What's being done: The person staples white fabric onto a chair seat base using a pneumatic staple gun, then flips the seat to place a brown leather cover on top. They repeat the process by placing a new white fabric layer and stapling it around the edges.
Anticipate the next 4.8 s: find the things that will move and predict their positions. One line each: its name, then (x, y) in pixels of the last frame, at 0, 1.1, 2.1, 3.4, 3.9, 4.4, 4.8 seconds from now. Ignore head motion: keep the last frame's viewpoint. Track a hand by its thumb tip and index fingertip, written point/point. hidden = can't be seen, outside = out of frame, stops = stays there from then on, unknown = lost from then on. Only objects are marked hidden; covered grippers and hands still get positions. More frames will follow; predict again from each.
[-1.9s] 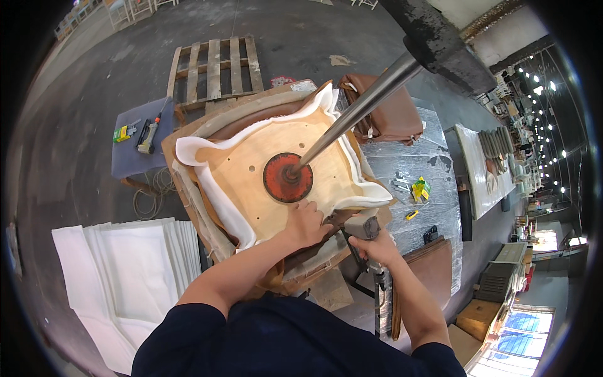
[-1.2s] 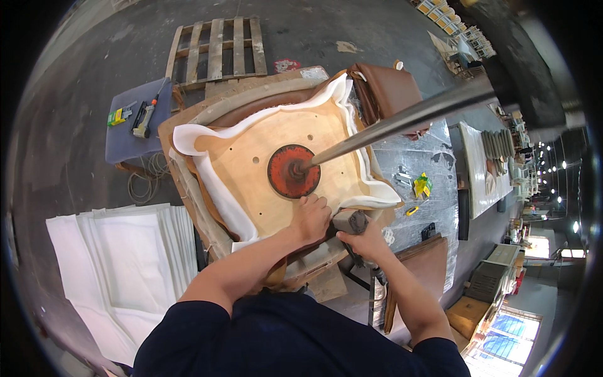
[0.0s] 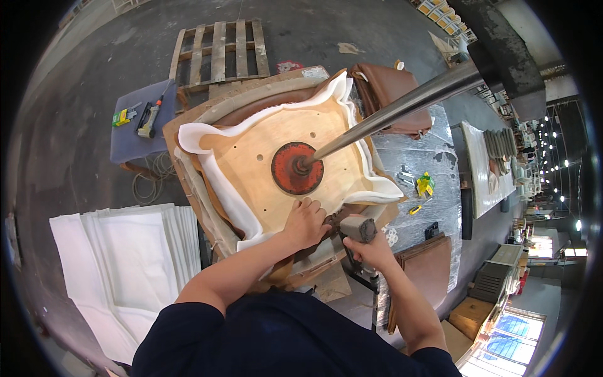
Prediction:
grey pneumatic staple gun: (357, 232) (347, 231) (351, 235) (342, 242) (343, 241) (335, 243) (323, 264)
left hand: (328, 229)/(321, 220) (328, 222)/(324, 221) (323, 222)/(320, 220) (321, 227)/(320, 224) (316, 222)/(312, 217) (316, 229)/(315, 225) (288, 212)/(285, 208)
right hand: (344, 241)/(349, 219) (336, 239)/(340, 219) (335, 243)/(342, 222) (327, 248)/(336, 228) (327, 247)/(336, 228) (319, 250)/(326, 229) (314, 269)/(328, 243)

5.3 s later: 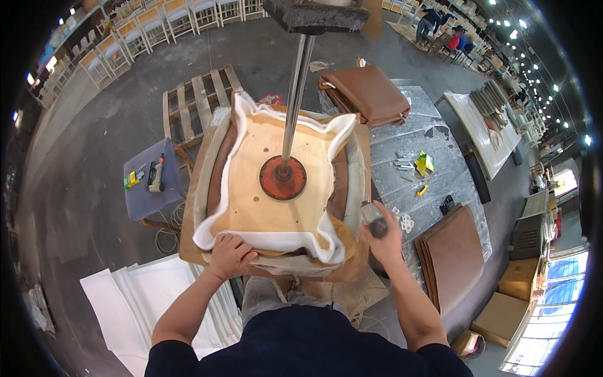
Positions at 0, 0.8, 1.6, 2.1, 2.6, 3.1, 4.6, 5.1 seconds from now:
grey pneumatic staple gun: (373, 221) (341, 267) (346, 240) (344, 232) (341, 229) (343, 244) (320, 248) (314, 245)
left hand: (256, 257)/(250, 250) (319, 249)/(312, 244) (322, 238)/(316, 239) (324, 235)/(319, 237) (322, 234)/(316, 233) (282, 253)/(279, 248) (300, 253)/(297, 253) (299, 253)/(296, 250)
right hand: (363, 228)/(376, 200) (330, 279)/(339, 253) (332, 246)/(340, 231) (330, 236)/(336, 230) (328, 236)/(335, 233) (331, 252)/(340, 229) (305, 256)/(312, 243) (299, 256)/(311, 240)

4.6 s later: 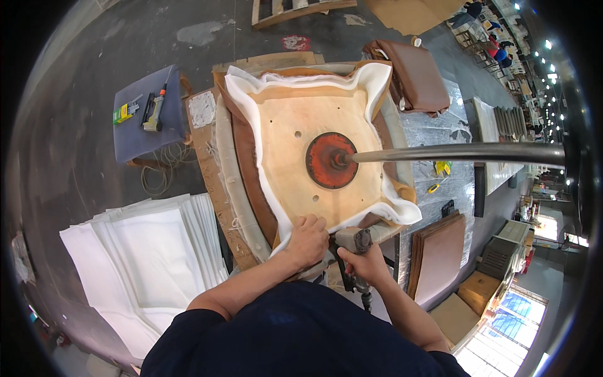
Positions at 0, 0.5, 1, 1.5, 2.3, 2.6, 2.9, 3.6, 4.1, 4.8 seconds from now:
grey pneumatic staple gun: (352, 244) (346, 240) (392, 237) (382, 219) (379, 220) (380, 219) (378, 223) (371, 226) (371, 231) (366, 232)
left hand: (326, 241)/(322, 240) (325, 241)/(321, 237) (360, 225)/(355, 215) (361, 218)/(357, 213) (359, 222)/(356, 214) (356, 226)/(351, 217) (355, 224)/(351, 218) (351, 227)/(347, 218) (346, 230)/(343, 220) (341, 230)/(340, 219)
right hand: (337, 251)/(342, 235) (331, 250)/(342, 231) (379, 242)/(386, 221) (372, 227)/(377, 222) (368, 230)/(375, 218) (369, 228)/(376, 216) (368, 233)/(372, 223) (362, 236)/(369, 219) (359, 241)/(363, 221) (353, 241)/(358, 224)

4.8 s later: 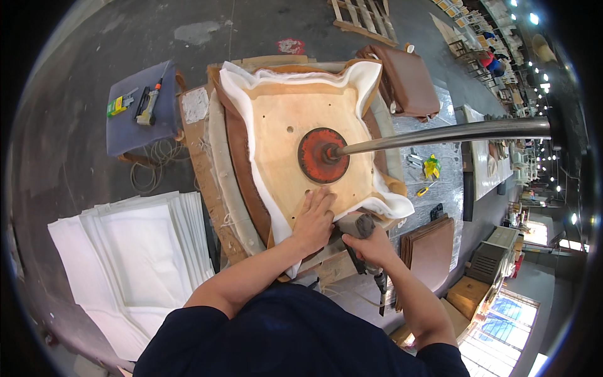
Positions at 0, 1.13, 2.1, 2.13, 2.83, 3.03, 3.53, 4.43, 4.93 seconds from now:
grey pneumatic staple gun: (356, 228) (352, 229) (384, 223) (387, 220) (306, 301) (333, 281) (351, 266) (366, 250) (364, 244)
plywood chair seat with white padding and brown leather: (316, 156) (318, 155) (331, 173) (328, 171) (319, 169) stops
left hand: (331, 227)/(330, 216) (323, 219)/(332, 194) (246, 199)/(255, 188) (239, 195)/(247, 183) (265, 237)/(266, 229) (291, 239)/(284, 236) (334, 246)/(333, 239) (344, 235)/(337, 234) (345, 232)/(341, 232)
right hand: (343, 237)/(349, 220) (339, 239)/(347, 223) (382, 231)/(394, 204) (385, 229)/(397, 204) (296, 310)/(306, 283) (317, 285)/(337, 264) (337, 271)/(358, 251) (354, 255)/(362, 237) (352, 246)/(361, 229)

